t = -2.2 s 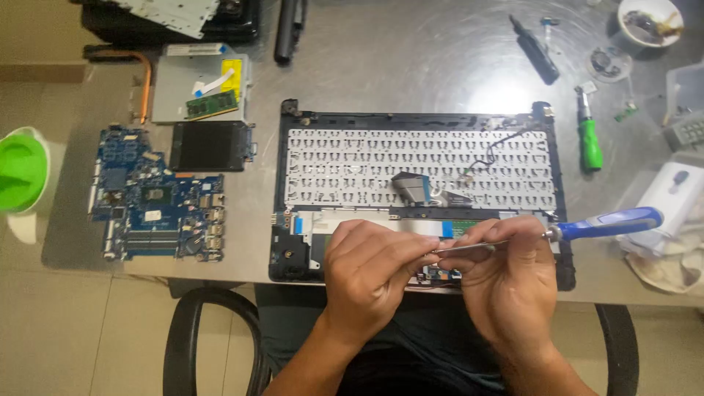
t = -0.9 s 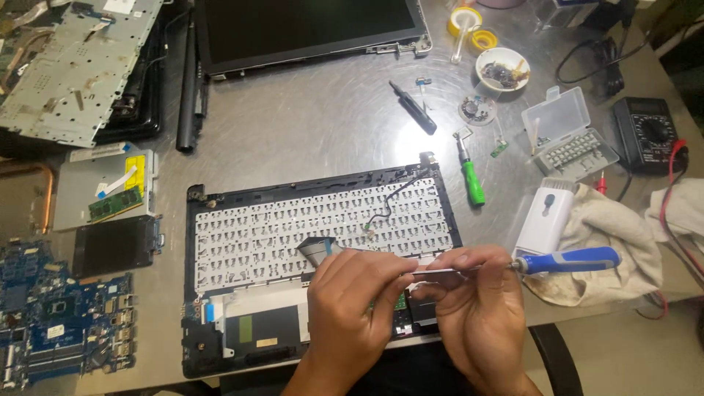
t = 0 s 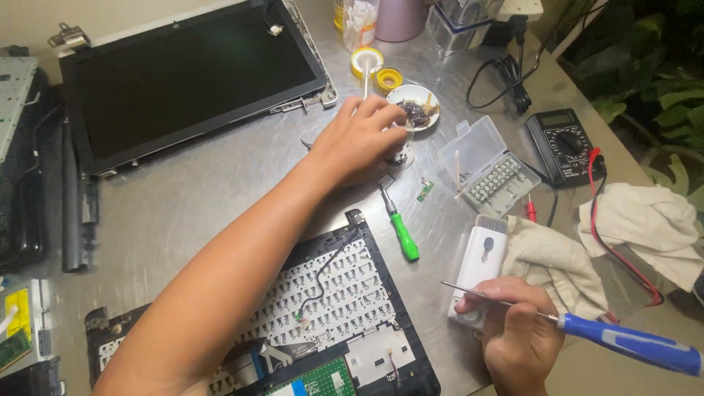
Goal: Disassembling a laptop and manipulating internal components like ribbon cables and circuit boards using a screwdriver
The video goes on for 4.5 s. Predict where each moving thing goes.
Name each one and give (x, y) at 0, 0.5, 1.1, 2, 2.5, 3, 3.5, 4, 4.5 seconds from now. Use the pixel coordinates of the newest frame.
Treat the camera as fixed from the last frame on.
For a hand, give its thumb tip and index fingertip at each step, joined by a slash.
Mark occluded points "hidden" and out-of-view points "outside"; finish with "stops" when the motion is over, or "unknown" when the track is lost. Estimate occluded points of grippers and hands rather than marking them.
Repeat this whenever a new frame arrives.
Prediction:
blue-handled screwdriver: (583, 327) (550, 333) (495, 343) (500, 358) (457, 263) (387, 250) (381, 251) (381, 255) (392, 243)
black power jack cable with green tape: (320, 275) (320, 275) (320, 275) (314, 288) (310, 296) (302, 296) (360, 263) (375, 224) (410, 216)
left hand: (384, 149)/(397, 141) (396, 141)/(398, 147) (345, 264)/(331, 244) (340, 241)/(338, 245) (344, 244)/(340, 251) (343, 237)/(340, 239) (331, 233)/(340, 209) (344, 242)/(345, 211) (346, 237)/(345, 208)
right hand: (522, 308)/(492, 297) (504, 317)/(479, 297) (473, 294)/(454, 278) (477, 313)/(448, 287) (380, 235)/(401, 238) (352, 233)/(371, 230) (362, 226)/(377, 231) (355, 218)/(371, 227) (358, 226)/(381, 225)

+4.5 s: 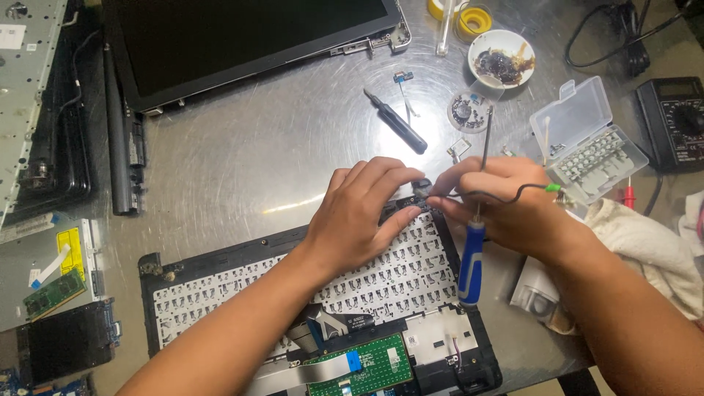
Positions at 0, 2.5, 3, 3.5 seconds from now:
blue-handled screwdriver: (475, 225) hidden hidden (480, 157)
black power jack cable with green tape: (508, 198) outside outside outside
left hand: (417, 213)/(420, 180) outside outside outside

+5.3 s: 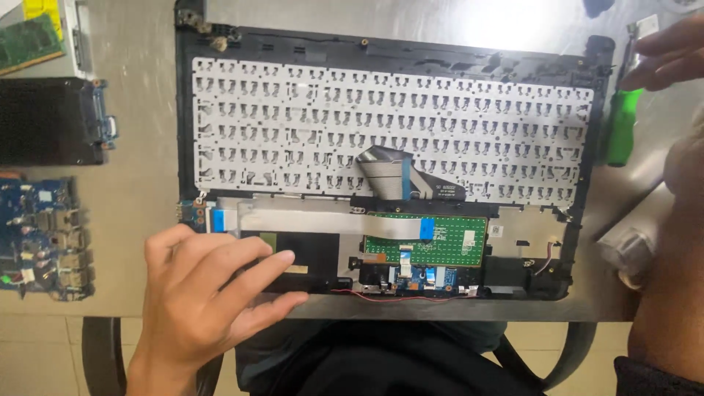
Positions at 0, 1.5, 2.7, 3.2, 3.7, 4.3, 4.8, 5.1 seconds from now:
laptop palmrest with keyboard: (385, 171) (399, 208) (403, 230) (370, 237) (370, 237) (370, 237) (384, 211) (392, 204)
left hand: (307, 290)/(284, 258) (303, 327)/(266, 280) (227, 260)/(206, 205) (126, 235)/(103, 186) (167, 245)/(167, 214) (230, 327)/(224, 289) (269, 325)/(269, 308) (269, 323)/(271, 303)

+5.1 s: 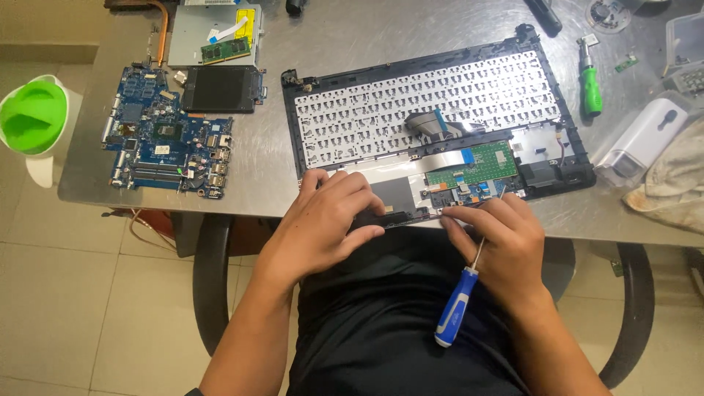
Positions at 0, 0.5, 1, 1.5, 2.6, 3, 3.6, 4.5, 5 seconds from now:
black speaker with long plastic arm: (322, 214) (322, 214) (322, 214) (322, 214) (326, 221) (329, 213) (337, 221) (348, 220) (358, 227)
left hand: (378, 235)/(376, 215) (375, 222)/(372, 204) (322, 244)/(300, 186) (323, 246)/(304, 197) (321, 251)/(309, 207) (309, 230)/(302, 193) (326, 245)/(316, 199) (338, 245)/(331, 237) (346, 259)/(337, 257)
right hand: (447, 212)/(447, 211) (446, 209)/(447, 210) (440, 211)/(448, 215) (440, 213)/(448, 216) (438, 213)/(449, 217) (438, 214)/(447, 219) (440, 213)/(449, 218) (446, 221)/(451, 219) (481, 219)/(484, 222)

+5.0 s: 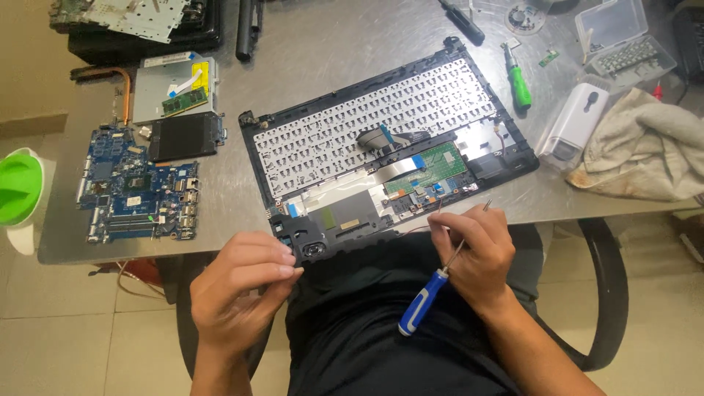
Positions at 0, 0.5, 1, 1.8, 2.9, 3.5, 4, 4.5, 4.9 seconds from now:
blue-handled screwdriver: (436, 282) (453, 279) (487, 282) (537, 261) (503, 224) (511, 236) (520, 271) (485, 242) (518, 288)
black speaker with long plastic arm: (306, 240) (313, 264) (359, 280) (426, 288) (456, 276) (434, 272) (375, 223) stops
black speaker box with barcode label: (497, 165) (497, 165) (497, 165) (497, 165) (493, 166) (508, 177) (549, 208) (516, 178) (493, 203)
left hand: (300, 271)/(290, 271) (308, 275)/(296, 271) (350, 292)/(344, 286) (411, 293)/(421, 287) (435, 272)/(447, 273) (407, 275)/(421, 280) (359, 264)/(354, 256) (363, 251)/(345, 232) (376, 248)/(354, 212)
right hand: (433, 216)/(435, 218) (453, 213)/(457, 213) (498, 213)/(509, 216) (537, 189)/(533, 185) (505, 182)/(514, 158) (520, 190)/(531, 165) (530, 211)/(571, 183) (524, 186)/(541, 169) (502, 203)/(504, 188)

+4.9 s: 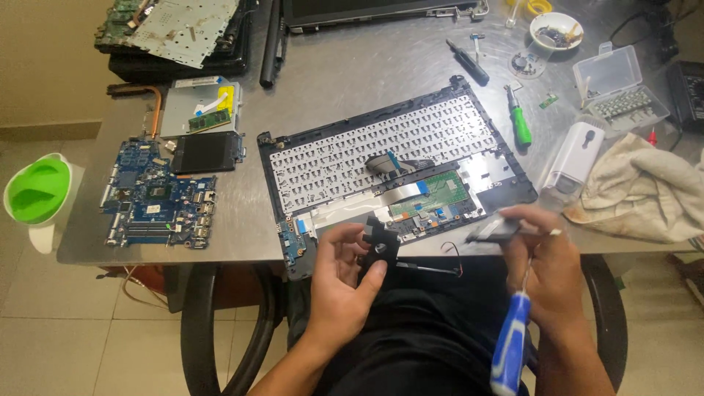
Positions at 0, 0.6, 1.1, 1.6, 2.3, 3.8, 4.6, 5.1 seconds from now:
blue-handled screwdriver: (517, 314) (465, 322) (453, 310) (474, 291) hidden (486, 364) (533, 349) (537, 342)
black speaker with long plastic arm: (380, 244) (406, 256) (395, 256) (261, 194) (264, 222) (378, 245) (424, 235) (428, 234)
black speaker box with barcode label: (495, 230) (437, 258) (424, 252) (255, 201) (261, 230) (368, 275) (402, 272) (391, 276)
left hand: (381, 266)/(363, 231) (401, 263)/(389, 243) (392, 263)/(376, 237) (241, 213)/(214, 198) (270, 247)/(261, 215) (397, 275)/(379, 256) (419, 296)/(399, 257) (404, 290)/(388, 270)
right hand: (504, 231)/(505, 217) (444, 264)/(444, 251) (448, 259)/(446, 231) (461, 240)/(461, 229) (421, 254)/(429, 212) (433, 289)/(420, 298) (454, 263)/(449, 266) (458, 259)/(458, 263)

